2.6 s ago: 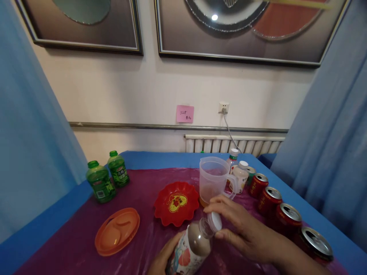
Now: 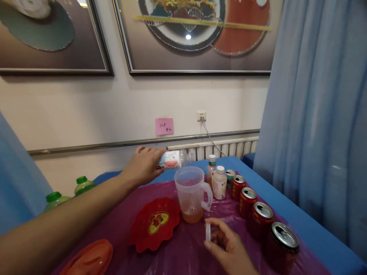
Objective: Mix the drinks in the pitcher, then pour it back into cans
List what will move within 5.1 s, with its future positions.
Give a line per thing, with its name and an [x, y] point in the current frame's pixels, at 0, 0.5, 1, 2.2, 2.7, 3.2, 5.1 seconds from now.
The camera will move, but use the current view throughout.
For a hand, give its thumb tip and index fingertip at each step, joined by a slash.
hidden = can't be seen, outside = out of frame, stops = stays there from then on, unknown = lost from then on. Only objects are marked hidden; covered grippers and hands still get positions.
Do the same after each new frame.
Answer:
clear bottle with grapefruit label: [172, 159] [167, 210] outside hidden [28, 259] stops
white cap of grapefruit bottle: [208, 232] [180, 226] [179, 252] hidden [5, 238] stops
bottle with white and yellow label: [219, 184] [219, 184] [219, 184] [219, 184] [224, 187] [228, 251] [165, 255]
white cap of yellow-label bottle: [220, 169] [220, 169] [220, 169] [220, 169] [226, 172] [235, 220] [211, 223]
right hand: [203, 242]/[203, 225] [180, 236]/[171, 217] [176, 274]/[171, 248] [220, 185]/[218, 178] [222, 173]/[223, 169] [226, 221]/[229, 220] [211, 227]/[207, 215]

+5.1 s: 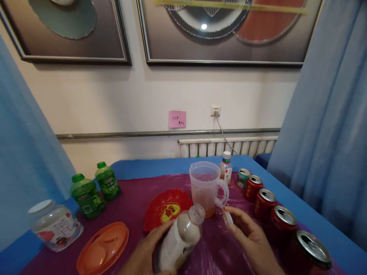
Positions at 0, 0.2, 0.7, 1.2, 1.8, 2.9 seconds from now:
bottle with white and yellow label: [178, 243] [171, 201] [175, 168] [183, 158] [203, 152] outside
white cap of yellow-label bottle: [228, 219] [226, 231] [227, 235] [228, 236] [228, 237] [202, 242]
left hand: [171, 274]/[177, 222] [164, 221]/[168, 191] [165, 177]/[171, 164] [169, 155]/[181, 153] [201, 156]/[209, 164] outside/[176, 261]
right hand: [229, 223]/[223, 211] [224, 230]/[220, 224] [226, 231]/[219, 227] [228, 231]/[220, 228] [228, 231]/[220, 227] [205, 251]/[192, 232]

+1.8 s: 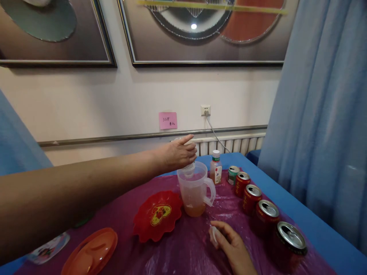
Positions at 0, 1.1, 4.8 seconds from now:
bottle with white and yellow label: [188, 154] outside [10, 268]
white cap of yellow-label bottle: [214, 235] [188, 240] outside
clear bottle with green neck band: [216, 168] [216, 168] [180, 257]
white cap of green-banded bottle: [216, 153] [216, 153] [186, 232]
left hand: [186, 158]/[196, 165] outside/[163, 265] outside/[168, 244]
right hand: [215, 230]/[209, 226] [185, 252]/[175, 234] [189, 235]/[187, 234]

